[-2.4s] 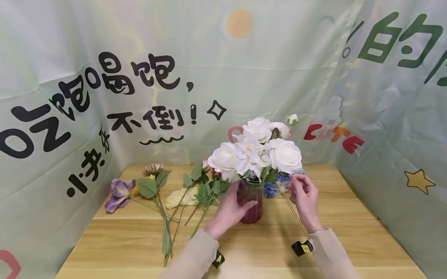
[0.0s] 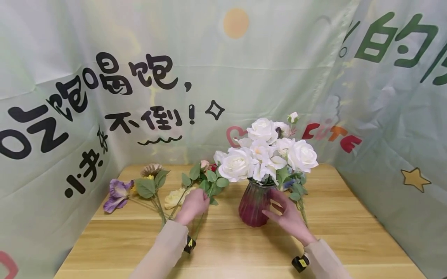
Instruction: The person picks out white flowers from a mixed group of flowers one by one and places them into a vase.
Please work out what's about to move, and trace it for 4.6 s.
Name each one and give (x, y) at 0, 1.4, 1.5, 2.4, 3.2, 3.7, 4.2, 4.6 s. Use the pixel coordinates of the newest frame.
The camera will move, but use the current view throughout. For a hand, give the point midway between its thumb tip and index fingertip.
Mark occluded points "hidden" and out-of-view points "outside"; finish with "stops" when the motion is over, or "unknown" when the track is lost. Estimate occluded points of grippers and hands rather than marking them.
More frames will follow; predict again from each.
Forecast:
single white rose with leafy stem: (211, 184) (164, 128) (161, 127) (160, 113) (188, 121) (213, 136) (218, 146) (219, 143)
left hand: (209, 204) (194, 145) (194, 141) (199, 130) (217, 141) (234, 160) (237, 167) (231, 156)

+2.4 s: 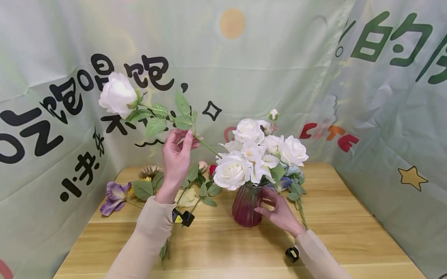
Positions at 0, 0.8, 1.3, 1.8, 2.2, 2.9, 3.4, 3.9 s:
single white rose with leafy stem: (155, 115) (184, 123) (210, 138) (215, 147) (216, 144) (216, 145) (215, 145) hidden
left hand: (195, 131) (214, 142) (232, 161) (235, 168) (228, 157) (211, 145) (216, 150) unknown

